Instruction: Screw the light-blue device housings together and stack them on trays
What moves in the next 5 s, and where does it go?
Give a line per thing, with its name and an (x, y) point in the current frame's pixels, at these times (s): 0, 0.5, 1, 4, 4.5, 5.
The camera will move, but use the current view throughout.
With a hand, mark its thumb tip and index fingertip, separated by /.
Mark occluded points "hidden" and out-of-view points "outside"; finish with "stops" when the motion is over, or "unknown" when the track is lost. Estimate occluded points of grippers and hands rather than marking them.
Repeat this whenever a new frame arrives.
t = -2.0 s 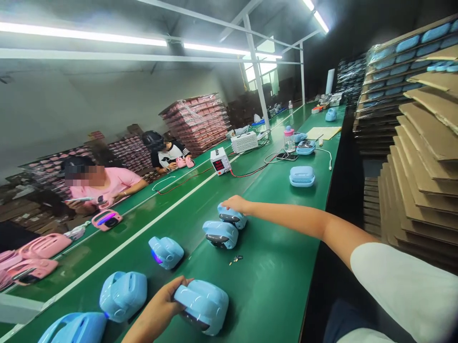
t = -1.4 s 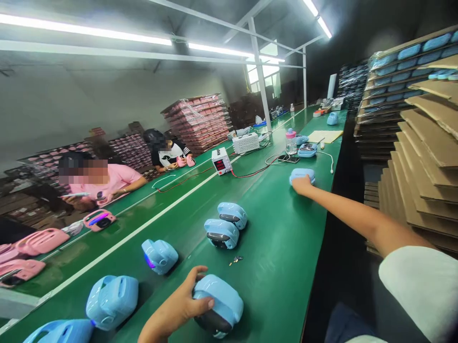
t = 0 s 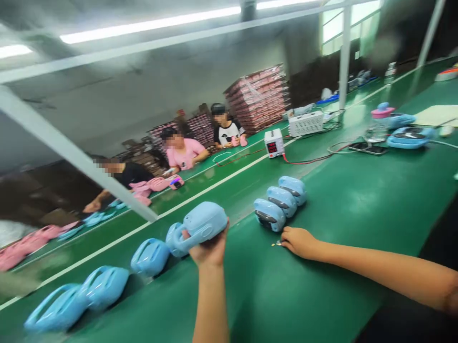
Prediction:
light-blue speaker housing: (203, 225) (177, 237) (198, 236) (211, 247) (209, 249) (208, 250)
small dark memory card: (280, 243) (237, 235) (226, 236) hidden hidden hidden
left hand: (186, 226)/(199, 209) (162, 241)/(177, 221) (186, 242)/(193, 220) (209, 239)/(208, 242) (206, 242)/(204, 248) (204, 244)/(201, 249)
right hand: (283, 241)/(283, 243) (241, 243)/(242, 242) (233, 238)/(229, 238) (237, 236)/(235, 230) (275, 245)/(271, 249) unknown

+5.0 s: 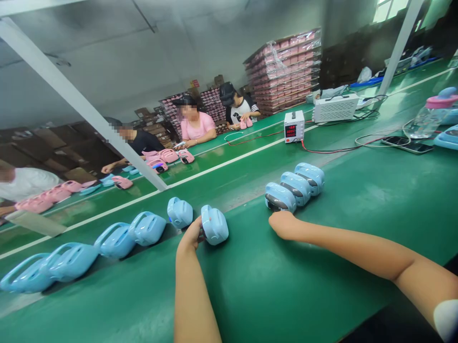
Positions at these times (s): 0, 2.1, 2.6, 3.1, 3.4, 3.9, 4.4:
light-blue speaker housing: (214, 225) (212, 216) stops
light-blue speaker housing: (281, 198) (244, 200) (246, 209) (244, 209) (244, 209) (243, 209) hidden

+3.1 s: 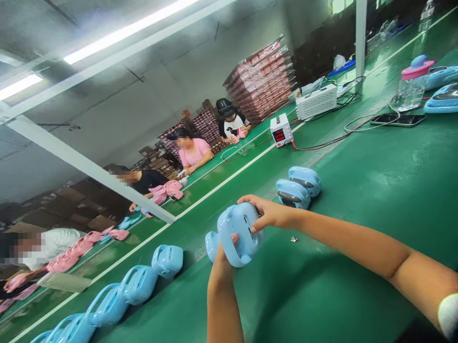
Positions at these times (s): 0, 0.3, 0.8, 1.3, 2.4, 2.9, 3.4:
light-blue speaker housing: (293, 194) (293, 194) (293, 194) (293, 194) (293, 194) (291, 197) (275, 193)
right hand: (251, 234)/(239, 205) (251, 234)/(240, 207) (250, 234)/(239, 207) (257, 231)/(251, 216) (296, 240)/(291, 240) (278, 183)/(278, 185) (269, 180)/(270, 186)

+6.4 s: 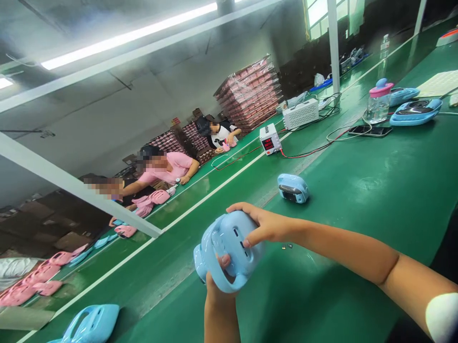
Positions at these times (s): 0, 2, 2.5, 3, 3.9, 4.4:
light-blue speaker housing: (231, 251) hidden (186, 289) stops
light-blue speaker housing: (293, 188) (293, 188) (293, 188) (290, 191) (253, 242) (240, 254)
right hand: (244, 250)/(228, 214) (280, 251)/(276, 247) (275, 230)/(271, 231) (290, 174)/(287, 169) (257, 261)/(260, 260) (255, 250)/(249, 250)

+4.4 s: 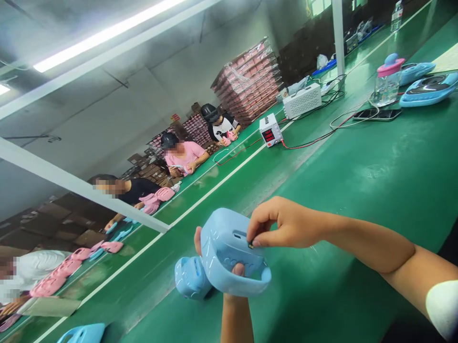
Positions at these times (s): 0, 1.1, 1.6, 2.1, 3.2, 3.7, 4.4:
light-blue speaker housing: (233, 252) (233, 262) (232, 259) (151, 291) (174, 308) (170, 307) (163, 306)
right hand: (253, 244)/(247, 244) (249, 262)/(226, 210) (245, 255)/(227, 207) (292, 246)/(284, 240) (292, 239)/(288, 240) (279, 220)/(272, 218) (272, 220)/(272, 216)

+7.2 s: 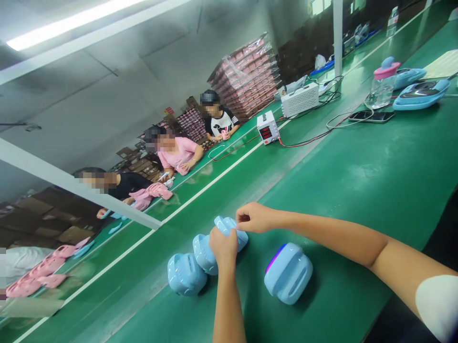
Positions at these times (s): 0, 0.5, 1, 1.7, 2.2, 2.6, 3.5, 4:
light-blue speaker housing: (232, 232) (232, 220) (226, 236) (218, 232) (180, 249) (160, 251) (196, 224) (240, 189)
left hand: (232, 228)/(227, 226) (214, 227)/(216, 217) (222, 233)/(217, 214) (221, 229)/(201, 215) (197, 236)/(174, 225) (203, 234)/(181, 226) (203, 228)/(184, 226) (199, 241)/(195, 234)
right hand: (240, 228)/(242, 228) (237, 228)/(230, 201) (236, 233)/(227, 205) (231, 222)/(234, 223) unknown

